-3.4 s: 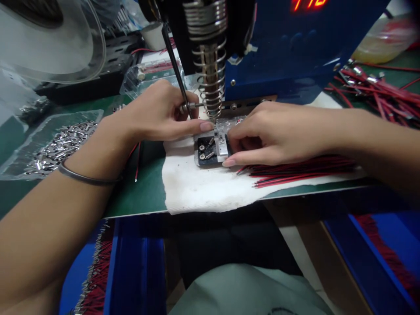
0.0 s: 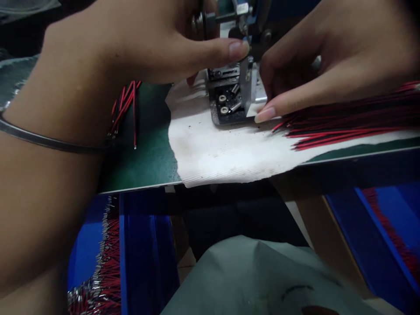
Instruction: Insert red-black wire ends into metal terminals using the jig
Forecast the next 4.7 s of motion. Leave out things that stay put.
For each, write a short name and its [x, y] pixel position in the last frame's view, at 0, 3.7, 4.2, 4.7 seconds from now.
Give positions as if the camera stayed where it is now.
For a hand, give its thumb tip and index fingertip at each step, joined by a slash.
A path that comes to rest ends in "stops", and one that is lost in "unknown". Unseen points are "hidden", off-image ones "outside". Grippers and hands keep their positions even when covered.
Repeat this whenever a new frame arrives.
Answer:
left hand: [237, 51]/[196, 59] [232, 57]/[207, 68] unknown
right hand: [246, 127]/[251, 127] [262, 117]/[278, 102] unknown

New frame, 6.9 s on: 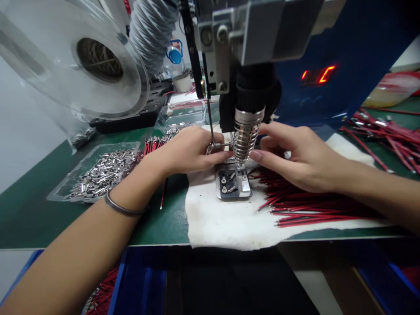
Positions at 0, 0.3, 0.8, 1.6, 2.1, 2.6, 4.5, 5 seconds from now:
right hand: [245, 156]/[238, 147] [248, 150]/[239, 149] [251, 143]/[238, 139] [247, 147]/[241, 135] [246, 149]/[236, 131] [243, 157]/[232, 144] [242, 188]/[223, 169] [249, 195]/[235, 176]

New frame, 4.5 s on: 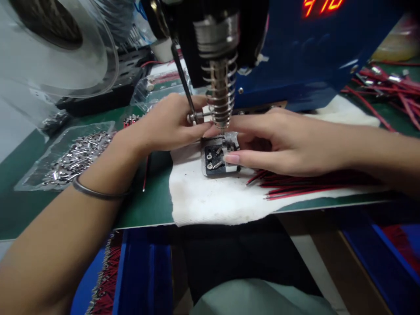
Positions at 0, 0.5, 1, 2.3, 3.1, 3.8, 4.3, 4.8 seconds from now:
left hand: [217, 128]/[219, 117] [234, 127]/[218, 117] [222, 126]/[218, 118] [222, 124]/[209, 124] [222, 126]/[197, 131] [220, 128]/[205, 130] unknown
right hand: [224, 162]/[206, 144] [233, 169]/[220, 150] [233, 170]/[240, 156] [237, 167]/[214, 137] [234, 168]/[226, 149] [234, 168]/[226, 150] [253, 162]/[225, 133] [250, 181]/[215, 133]

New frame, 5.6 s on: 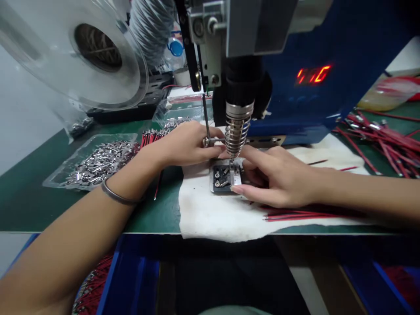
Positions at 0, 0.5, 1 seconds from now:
right hand: [234, 186]/[222, 162] [235, 186]/[222, 161] [242, 180]/[232, 160]

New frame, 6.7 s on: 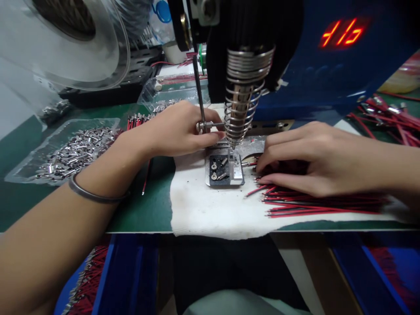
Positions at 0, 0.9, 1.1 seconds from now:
left hand: [222, 137]/[217, 132] [222, 140]/[215, 132] [203, 138]/[196, 131]
right hand: [265, 176]/[260, 179] [266, 181]/[262, 188] [267, 175]/[264, 183]

